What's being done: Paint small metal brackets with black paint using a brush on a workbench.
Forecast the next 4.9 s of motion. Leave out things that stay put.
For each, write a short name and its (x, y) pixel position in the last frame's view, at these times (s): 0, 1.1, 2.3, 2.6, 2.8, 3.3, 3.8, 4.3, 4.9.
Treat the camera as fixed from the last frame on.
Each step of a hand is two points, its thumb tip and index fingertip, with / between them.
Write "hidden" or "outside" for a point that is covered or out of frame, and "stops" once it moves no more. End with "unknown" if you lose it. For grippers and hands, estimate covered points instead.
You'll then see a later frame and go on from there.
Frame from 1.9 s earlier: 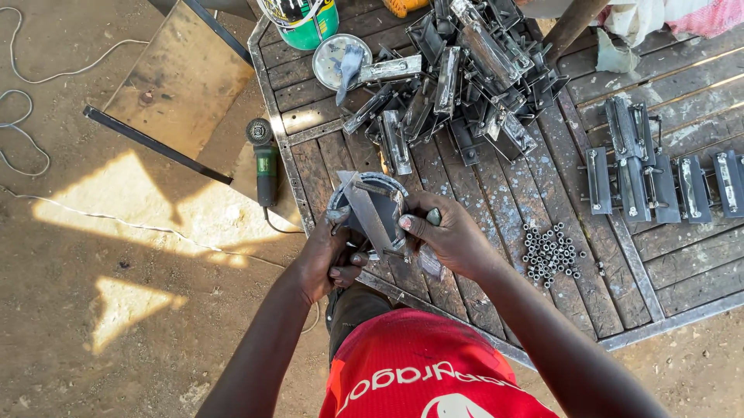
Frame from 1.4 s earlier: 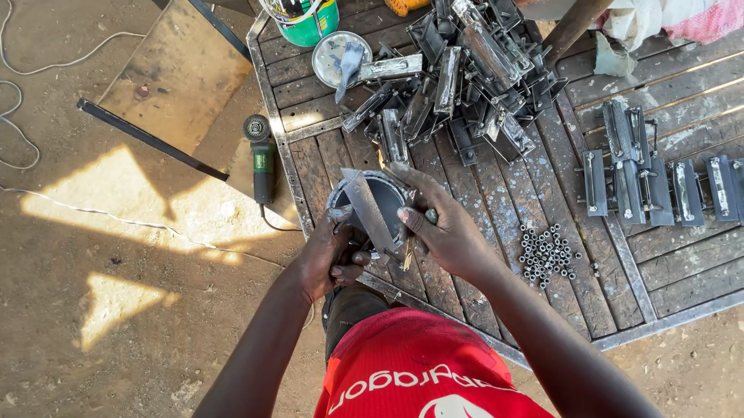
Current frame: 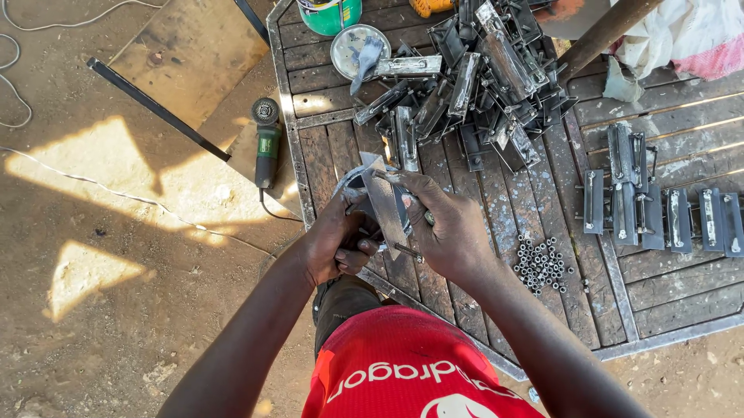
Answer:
grey metal bracket with bolts: (385, 207) (394, 208) (399, 231) (393, 237) (398, 237) (394, 228) (420, 237) (418, 241) (466, 233)
paintbrush with worn handle: (429, 221) (430, 217) (458, 222) (454, 228) (456, 229) (470, 233) (483, 236) (475, 240) (511, 252)
left hand: (370, 182)/(383, 229) (378, 193)/(393, 233) (381, 217)/(395, 241) (377, 221)/(393, 246) (377, 221)/(399, 242) (382, 219)/(398, 219) (393, 227)/(410, 257) (396, 228)/(426, 257) (435, 239)/(426, 234)
right hand: (411, 198)/(396, 173) (416, 202)/(398, 176) (411, 246)/(410, 189) (412, 261)/(416, 195) (409, 262)/(416, 195) (427, 276)/(422, 204) (430, 257)/(430, 203) (425, 252)/(435, 216) (468, 265)/(474, 227)

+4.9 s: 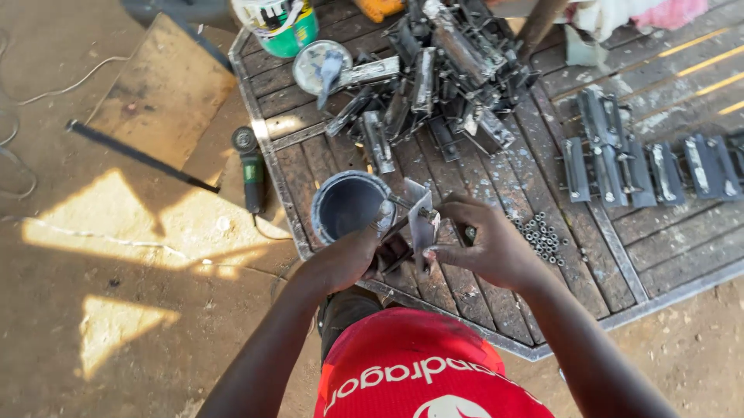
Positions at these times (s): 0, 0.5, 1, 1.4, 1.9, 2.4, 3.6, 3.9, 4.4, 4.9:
grey metal bracket with bolts: (420, 223) (490, 224) (532, 212) (565, 207) (624, 124) (650, 97) (642, 116) stops
paintbrush with worn handle: (468, 233) (533, 259) (558, 255) (614, 222) (681, 184) (710, 143) (472, 174) (469, 197) (471, 214) (489, 210)
metal angle bracket with two holes: hidden hidden hidden hidden hidden hidden (432, 142) (434, 188) (443, 186) (437, 193)
left hand: (395, 234)/(395, 230) (407, 186)/(419, 218) (420, 194)/(426, 216) (449, 191)/(438, 213) (447, 194)/(426, 207) (443, 183)/(430, 194) (428, 161)/(419, 164) (421, 195)/(410, 193) (432, 182)/(430, 192) (430, 195)/(423, 200)
right hand: (428, 253)/(432, 215) (500, 227)/(500, 221) (543, 208)/(538, 217) (569, 206)/(580, 210) (624, 133)/(646, 141) (643, 102)/(665, 115) (448, 157)/(450, 156) (443, 195)/(448, 191) (466, 191)/(468, 186) (462, 189)/(468, 196)

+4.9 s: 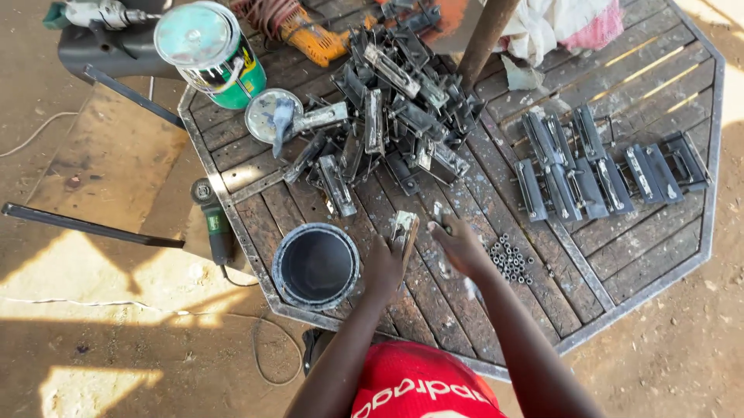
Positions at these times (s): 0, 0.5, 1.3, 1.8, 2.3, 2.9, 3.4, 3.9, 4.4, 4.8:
paintbrush with worn handle: (453, 250) (437, 265) (453, 264) (466, 263) (453, 255) (395, 262) (307, 272) (303, 261) (348, 267) (309, 264)
metal angle bracket with two holes: (402, 236) (404, 246) (399, 248) (414, 267) (388, 244) (286, 253) (250, 262) (252, 254) (280, 256) (298, 264)
left hand: (396, 239)/(390, 243) (391, 245)/(393, 242) (385, 249)/(383, 241) (404, 256)/(407, 257) (377, 266)/(374, 263) (274, 288)/(281, 286) (231, 296)/(241, 289) (224, 281)/(235, 278) (246, 268)/(256, 275) (260, 271)/(270, 287)
right hand: (425, 233)/(432, 237) (401, 256)/(409, 252) (444, 240)/(439, 235) (432, 240)/(436, 240) (435, 221)/(439, 211) (400, 231)/(394, 249) (310, 286)/(308, 267) (296, 271)/(302, 259) (372, 260)/(367, 267) (325, 246)/(324, 257)

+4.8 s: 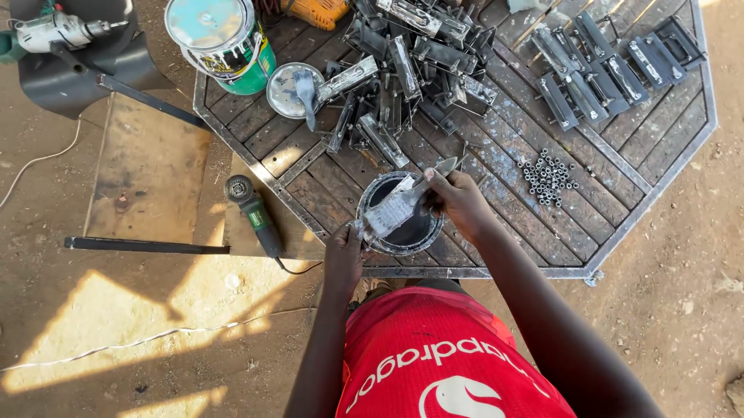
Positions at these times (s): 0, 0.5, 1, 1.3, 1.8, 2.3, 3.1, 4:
paintbrush with worn handle: (412, 196) (438, 180) (453, 176) (411, 222) (442, 197) (467, 163) (439, 184) (472, 174)
left hand: (353, 224)/(365, 238) (343, 238)/(355, 247) (348, 236)/(362, 247) (347, 240)/(361, 249) (353, 237)/(368, 245) (349, 244)/(362, 250) (363, 232)/(371, 246) (371, 239)/(378, 249)
right hand: (426, 173)/(423, 187) (461, 161)/(459, 176) (457, 180)/(459, 183) (421, 222)/(417, 218) (462, 180)/(453, 192) (477, 151)/(474, 163) (448, 194)/(441, 184) (487, 168)/(473, 174)

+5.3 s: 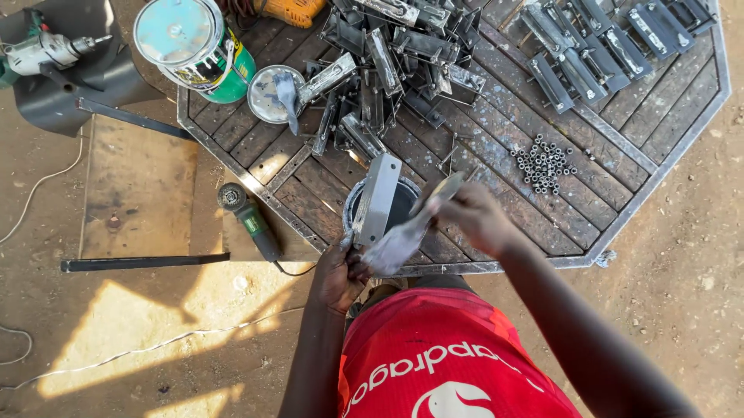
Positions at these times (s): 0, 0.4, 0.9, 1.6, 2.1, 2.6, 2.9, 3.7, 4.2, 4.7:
paintbrush with worn handle: (416, 225) (476, 117) (470, 130) (464, 114) (399, 190) (492, 122) (450, 160) (405, 164) (376, 183) (421, 170)
metal angle bracket with two holes: (377, 201) (382, 208) (375, 195) (373, 204) (371, 193) (360, 196) (371, 204) (355, 193) (340, 201) (338, 198)
left hand: (353, 236)/(354, 252) (350, 238)/(352, 254) (346, 226)/(355, 234) (336, 232)/(350, 226) (334, 226)/(349, 228) (321, 227)/(334, 229) (348, 218)/(342, 213) (340, 201)/(329, 216) (325, 232)/(330, 244) (309, 234)/(317, 239)
right hand: (429, 201)/(420, 208) (500, 100)/(488, 110) (485, 112)/(475, 127) (483, 95)/(479, 101) (406, 168)/(405, 178) (502, 102)/(498, 110) (391, 181)/(386, 179) (358, 207)/(369, 203) (334, 233)/(340, 230) (440, 136)/(434, 144)

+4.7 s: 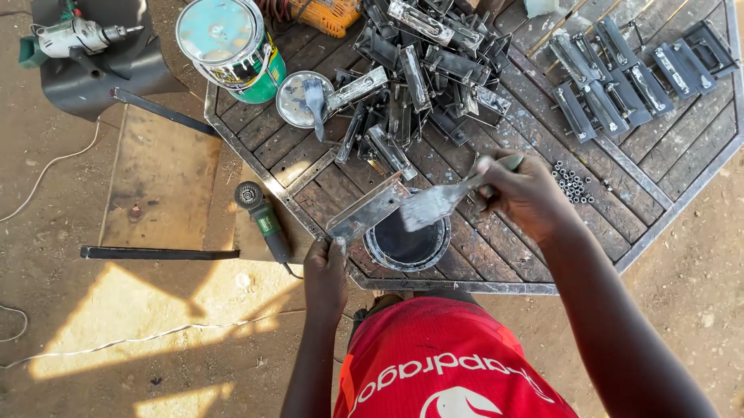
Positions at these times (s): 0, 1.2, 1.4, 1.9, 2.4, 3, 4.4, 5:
paintbrush with worn handle: (458, 192) (481, 168) (462, 176) (450, 190) (401, 197) (404, 190) (474, 148) (476, 163)
metal angle bracket with two holes: (369, 210) (378, 199) (379, 198) (379, 199) (395, 210) (389, 199) (372, 188) (371, 183)
left hand: (338, 244)/(344, 249) (341, 222)/(349, 230) (345, 220)/(354, 228) (340, 219)/(348, 228) (365, 222)/(371, 224) (362, 212)/(376, 217) (339, 217)/(344, 223) (334, 210)/(335, 220)
right hand: (481, 161)/(472, 167) (489, 155)/(491, 160) (482, 157)/(480, 163) (448, 199)/(445, 186) (407, 200)/(405, 188) (413, 194)/(412, 184) (475, 148)/(474, 142) (478, 175)/(477, 164)

